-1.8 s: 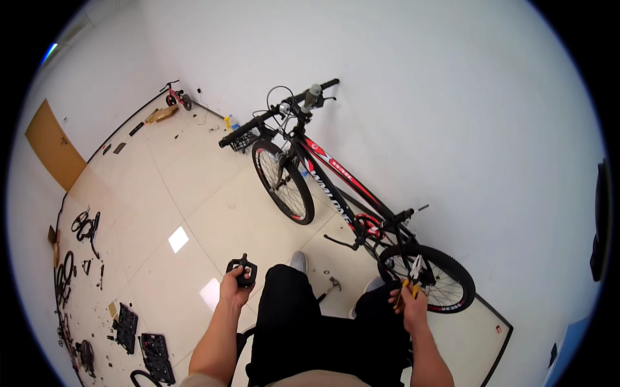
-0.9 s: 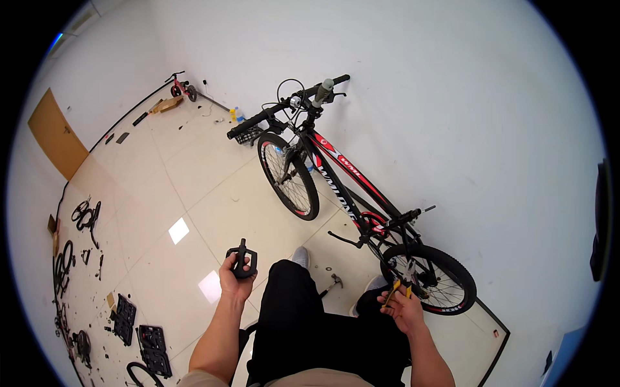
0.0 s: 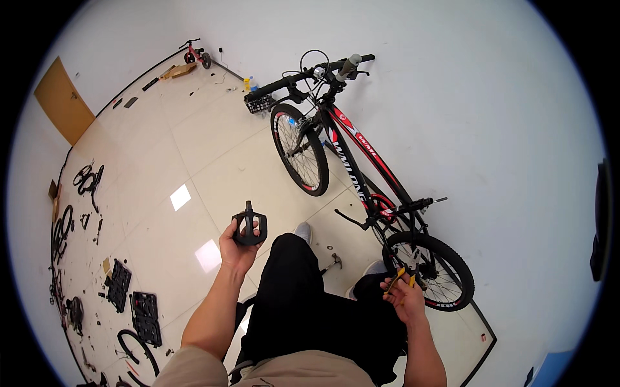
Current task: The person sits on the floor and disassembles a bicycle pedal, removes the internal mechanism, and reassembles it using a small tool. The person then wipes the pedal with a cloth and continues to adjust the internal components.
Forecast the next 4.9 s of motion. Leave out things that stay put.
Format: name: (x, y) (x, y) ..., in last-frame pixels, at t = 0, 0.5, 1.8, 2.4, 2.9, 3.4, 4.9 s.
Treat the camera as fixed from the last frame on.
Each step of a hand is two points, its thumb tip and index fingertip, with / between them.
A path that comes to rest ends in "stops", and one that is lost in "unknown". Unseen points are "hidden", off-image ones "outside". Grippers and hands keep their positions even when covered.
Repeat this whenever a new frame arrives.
black bicycle pedal: (249, 227) (253, 232) (258, 229) (256, 231) (247, 234) (246, 234) (266, 236)
left hand: (234, 220)/(245, 213) (235, 218)/(248, 219) (236, 213)/(252, 216) (236, 215)/(251, 218) (230, 217)/(244, 220) (230, 217)/(245, 218) (248, 218)/(265, 222)

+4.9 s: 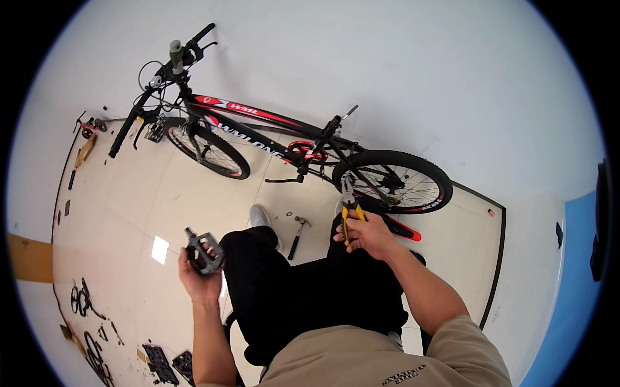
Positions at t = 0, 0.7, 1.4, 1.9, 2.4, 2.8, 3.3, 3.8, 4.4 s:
black bicycle pedal: (204, 253) (257, 205) (255, 188) (262, 185) (295, 219) (297, 231) (301, 229) stops
yellow-handled pliers: (351, 206) (322, 240) (308, 239) (292, 221) hidden hidden hidden hidden hidden
left hand: (181, 249)/(195, 243) (240, 199)/(249, 196) (239, 184)/(248, 182) (246, 182)/(257, 177) (277, 210)/(285, 201) (276, 224)/(284, 219) (274, 225)/(282, 224) (278, 224)/(282, 227) (282, 224)/(284, 233)
right hand: (348, 219)/(343, 219) (326, 231)/(319, 242) (313, 252)/(320, 246) (303, 233)/(305, 230) (311, 233)/(309, 234) (311, 229)/(309, 234) (309, 226)/(307, 227) (309, 228)/(305, 227) (313, 227)/(310, 224)

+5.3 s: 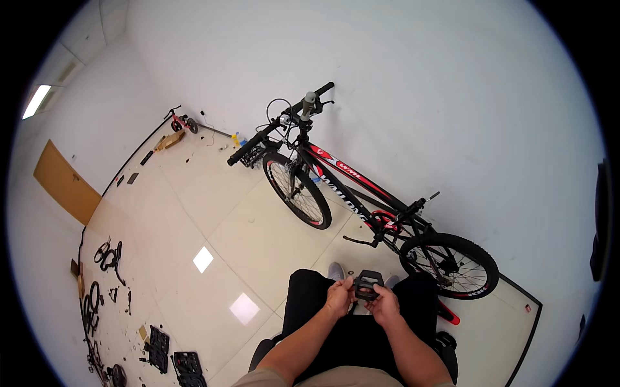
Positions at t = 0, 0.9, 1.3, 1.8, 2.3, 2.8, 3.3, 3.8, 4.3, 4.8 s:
left hand: (350, 276)/(350, 282) (348, 274)/(349, 281) (348, 275)/(350, 282) (347, 275)/(348, 282) (347, 274)/(348, 282) (347, 273)/(348, 281) (347, 273)/(348, 282) (347, 273)/(347, 283) (345, 273)/(347, 281) (337, 271)/(345, 279)

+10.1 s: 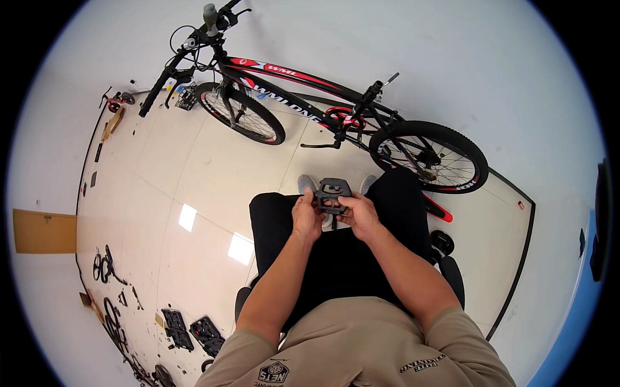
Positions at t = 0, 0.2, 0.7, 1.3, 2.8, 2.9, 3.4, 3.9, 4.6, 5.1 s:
black bicycle pedal: (333, 196) (332, 195) (335, 190) (329, 203) (327, 218) (329, 215) (336, 212) (329, 215) stops
left hand: (306, 190)/(318, 192) (307, 190)/(317, 191) (325, 190)/(328, 191) (322, 198)/(320, 197) (301, 198)/(315, 208) (301, 198)/(318, 205) (317, 214)/(321, 205) (313, 209)/(321, 205) (315, 213)/(324, 208) (315, 208)/(328, 202)
right hand: (342, 197)/(339, 196) (341, 200)/(338, 195) (343, 196)/(340, 191) (337, 198)/(334, 193) (350, 201)/(340, 205) (351, 200)/(342, 204) (354, 199)/(346, 204) (354, 206)/(343, 205) (343, 211)/(334, 215) (341, 215)/(333, 215)

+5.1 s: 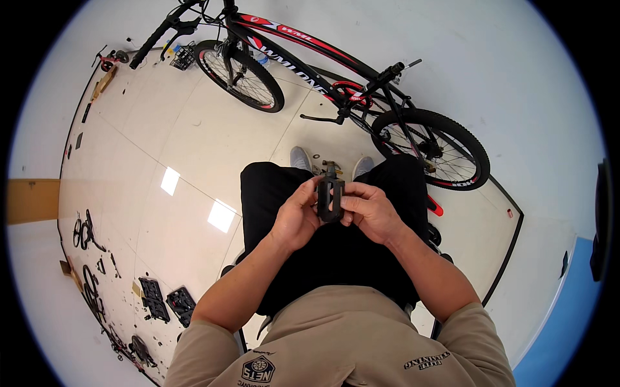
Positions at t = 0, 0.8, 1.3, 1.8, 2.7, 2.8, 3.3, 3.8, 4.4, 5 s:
left hand: (314, 185)/(328, 180) (323, 198)/(326, 183) (324, 202)/(328, 189) (316, 198)/(315, 180) (316, 199)/(314, 183) (314, 197)/(312, 179) (314, 190)/(308, 170) (318, 191)/(312, 169) (326, 200)/(316, 177) (329, 204)/(318, 174)
right hand: (343, 197)/(334, 195) (342, 202)/(336, 199) (332, 209)/(331, 210) (340, 200)/(335, 201) (337, 208)/(330, 203) (339, 201)/(332, 198) (353, 184)/(342, 182) (346, 190)/(340, 182) (338, 201)/(334, 187) (338, 199)/(336, 184)

